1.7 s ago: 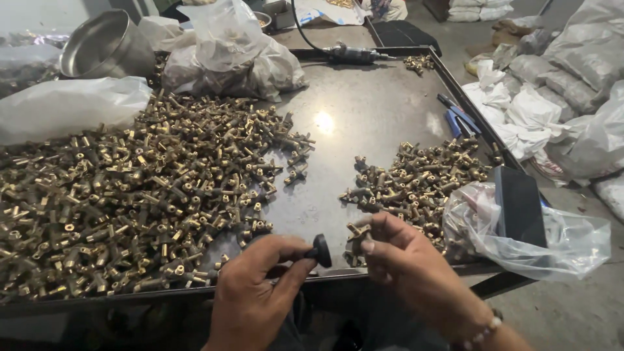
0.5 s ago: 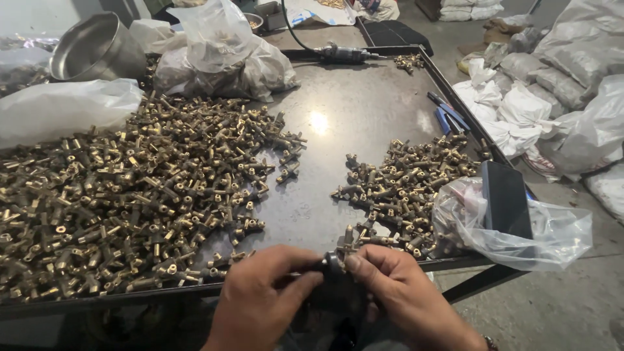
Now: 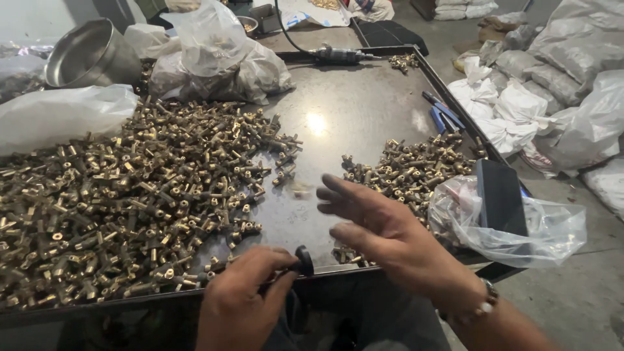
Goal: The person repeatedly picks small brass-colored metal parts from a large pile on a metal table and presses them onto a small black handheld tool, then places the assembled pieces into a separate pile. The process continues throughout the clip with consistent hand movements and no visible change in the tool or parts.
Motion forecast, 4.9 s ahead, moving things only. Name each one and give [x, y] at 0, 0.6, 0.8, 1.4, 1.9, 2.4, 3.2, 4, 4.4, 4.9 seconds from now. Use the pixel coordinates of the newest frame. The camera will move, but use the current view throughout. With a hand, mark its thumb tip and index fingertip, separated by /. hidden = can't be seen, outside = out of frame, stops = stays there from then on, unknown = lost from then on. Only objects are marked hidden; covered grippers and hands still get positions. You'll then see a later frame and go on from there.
black knob tool: [302, 261] [309, 260] [318, 260] [325, 280] [332, 282] [277, 257] [311, 264] [327, 284] [340, 284] [272, 256]
brass valve part: hidden [336, 234] [340, 255] [340, 279] [346, 285] [324, 213] [262, 225] stops
brass valve part: hidden hidden hidden hidden hidden hidden [372, 248] [347, 281] [359, 283] hidden
left hand: [290, 273]/[286, 258] [297, 274]/[294, 258] [304, 271]/[301, 255] [311, 290]/[314, 275] [314, 297]/[319, 277] [271, 277]/[268, 260] [298, 277]/[295, 263] [316, 292]/[319, 282] [321, 303]/[323, 283] [261, 268]/[255, 254]
right hand: [349, 216]/[328, 185] [342, 250]/[339, 234] [351, 264]/[342, 257] [346, 292]/[343, 279] [352, 288]/[351, 297] [345, 243]/[335, 229] [387, 242]/[377, 237] [359, 291]/[350, 278] [366, 278]/[365, 300] [334, 235]/[326, 196]

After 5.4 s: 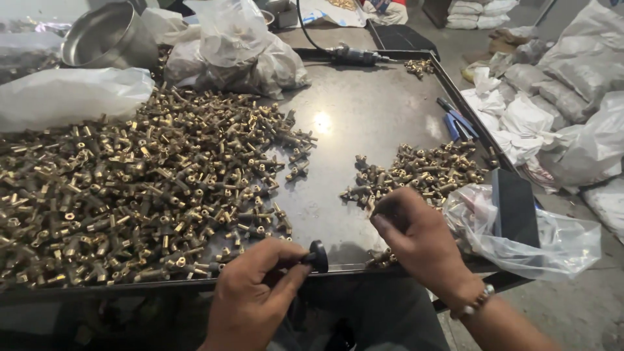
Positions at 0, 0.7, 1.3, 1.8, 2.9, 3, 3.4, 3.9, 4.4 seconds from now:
black knob tool: [317, 256] [344, 260] [346, 263] [345, 257] [341, 271] [336, 274] [345, 268] [348, 283] [343, 287]
brass valve part: [376, 215] [361, 262] [364, 267] [364, 265] [359, 275] [359, 277] [371, 262] [363, 288] [360, 286]
left hand: [304, 269]/[301, 258] [328, 272]/[327, 256] [326, 277]/[331, 261] [328, 271]/[330, 255] [323, 288]/[325, 269] [321, 285]/[321, 268] [325, 282]/[328, 269] [328, 300]/[335, 283] [325, 284]/[333, 279]
right hand: [374, 225]/[379, 218] [374, 252]/[363, 262] [373, 258]/[365, 267] [379, 256]/[368, 267] [371, 281]/[364, 270] [369, 287]/[365, 273] [373, 271]/[362, 278] [368, 281]/[364, 295] [363, 300]/[364, 281]

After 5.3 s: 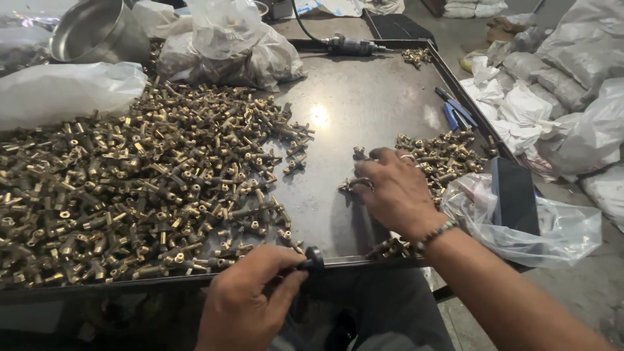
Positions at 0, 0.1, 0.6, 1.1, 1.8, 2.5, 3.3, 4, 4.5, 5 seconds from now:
black knob tool: [313, 259] [312, 263] [334, 248] [343, 261] [351, 269] [294, 249] [323, 255] [341, 267] [349, 279] [314, 256]
brass valve part: [351, 186] [348, 186] [358, 247] [358, 262] [370, 264] [372, 231] hidden hidden hidden hidden
brass valve part: hidden hidden hidden hidden hidden hidden [386, 219] [361, 267] [368, 279] [380, 234]
left hand: [298, 273]/[293, 256] [300, 275]/[297, 262] [319, 256]/[318, 244] [324, 270]/[324, 253] [332, 284]/[336, 266] [286, 265]/[284, 250] [310, 271]/[309, 252] [324, 276]/[324, 263] [334, 289]/[336, 276] [310, 273]/[307, 257]
right hand: [353, 185]/[356, 165] [354, 190]/[358, 181] [373, 256]/[367, 249] [366, 270]/[355, 261] [376, 271]/[367, 273] [375, 235]/[365, 238] [384, 219]/[382, 219] [367, 275]/[361, 260] [372, 291]/[367, 276] [390, 243]/[379, 237]

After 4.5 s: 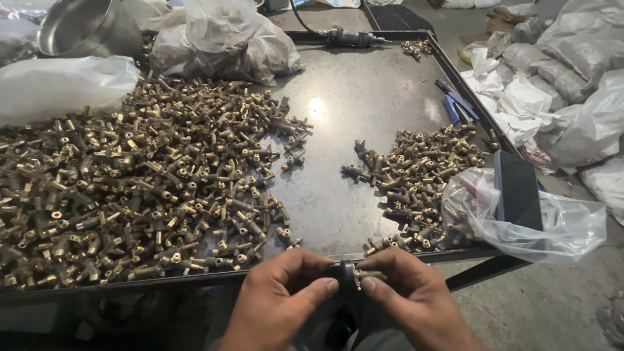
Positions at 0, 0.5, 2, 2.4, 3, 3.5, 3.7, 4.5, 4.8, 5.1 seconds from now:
black knob tool: [345, 276] [309, 254] [344, 251] [341, 273] [356, 271] [341, 293] [349, 286] [315, 271] [319, 280] [334, 280]
brass valve part: [365, 276] [377, 230] hidden hidden hidden hidden hidden hidden hidden hidden
brass valve part: hidden hidden [370, 252] [357, 273] [370, 273] [356, 294] [366, 287] [385, 225] hidden hidden
left hand: [331, 287]/[332, 273] [305, 271]/[301, 256] [331, 260]/[329, 244] [325, 271]/[331, 264] [333, 286]/[342, 269] [322, 290]/[330, 283] [333, 299]/[337, 283] [306, 286]/[303, 270] [305, 290]/[302, 276] [319, 291]/[314, 277]
right hand: [369, 288]/[364, 272] [387, 239]/[376, 233] [382, 257]/[376, 247] [371, 286]/[373, 270] [379, 270]/[372, 271] [364, 309]/[366, 298] [372, 299]/[371, 284] [398, 237]/[391, 219] [375, 238]/[357, 206] [370, 241]/[368, 232]

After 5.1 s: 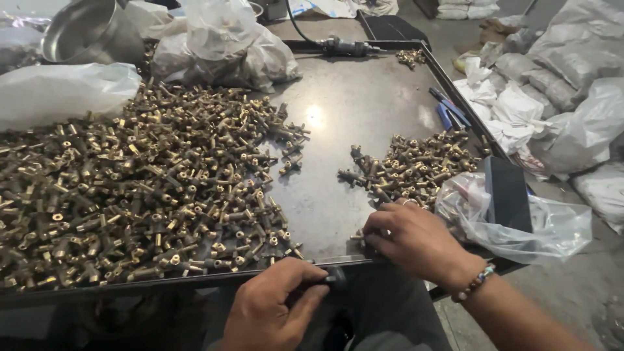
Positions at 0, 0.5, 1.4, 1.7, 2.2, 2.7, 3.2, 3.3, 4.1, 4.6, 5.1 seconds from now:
black knob tool: [334, 279] [339, 257] [342, 268] [347, 262] [318, 246] [315, 240] [318, 240] [318, 239] [341, 247] [339, 261] [338, 263]
brass valve part: [363, 237] [371, 213] [362, 269] [363, 264] [323, 168] hidden hidden hidden hidden hidden hidden
brass valve part: hidden hidden hidden hidden hidden [350, 173] [360, 220] [361, 225] [357, 237] [354, 257] [357, 264]
left hand: [320, 289]/[315, 276] [326, 272]/[322, 258] [325, 270]/[330, 260] [331, 274]/[333, 262] [304, 255]/[301, 242] [306, 249]/[302, 237] [308, 250]/[302, 239] [310, 251]/[306, 242] [324, 261]/[327, 246] [324, 267]/[328, 256] [318, 281]/[322, 264]
right hand: [370, 243]/[368, 234] [374, 228]/[376, 215] [368, 278]/[361, 269] [368, 265]/[362, 267] [367, 183]/[353, 157] [353, 175]/[353, 172] [354, 232]/[356, 219] [367, 221]/[366, 213] [371, 230]/[368, 236] [366, 251]/[370, 250] [362, 260]/[356, 267]

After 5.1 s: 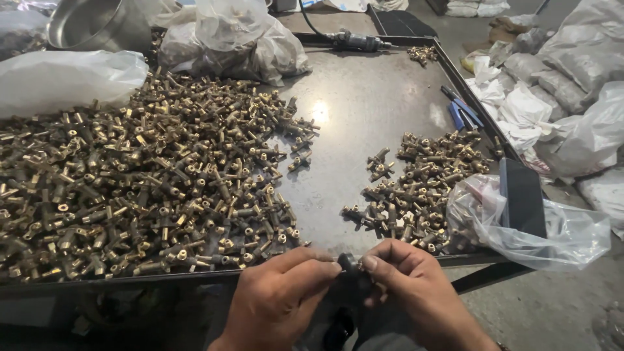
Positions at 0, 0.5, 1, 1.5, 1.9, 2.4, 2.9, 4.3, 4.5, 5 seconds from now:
black knob tool: [347, 266] [306, 243] [310, 255] [304, 258] [238, 257] [303, 247] [332, 224] [307, 220] [308, 225] [315, 224]
brass valve part: [364, 266] [327, 239] [327, 252] [324, 257] [351, 176] hidden hidden hidden hidden hidden
brass valve part: [353, 214] [353, 214] [353, 214] [353, 214] [353, 214] [355, 204] [353, 225] [361, 182] hidden hidden
left hand: [326, 284]/[331, 267] [296, 257]/[290, 243] [296, 272]/[292, 254] [288, 275]/[284, 259] [215, 264]/[210, 251] [290, 260]/[287, 240] [319, 235]/[317, 224] [302, 233]/[295, 220] [301, 238]/[295, 225] [307, 235]/[301, 225]
right hand: [369, 262]/[363, 269] [331, 224]/[327, 236] [329, 239]/[328, 252] [336, 245]/[333, 257] [380, 174]/[367, 162] [349, 215]/[356, 208] [364, 218]/[358, 218] [379, 189]/[366, 176] [368, 157]/[359, 129] [382, 181]/[376, 172]

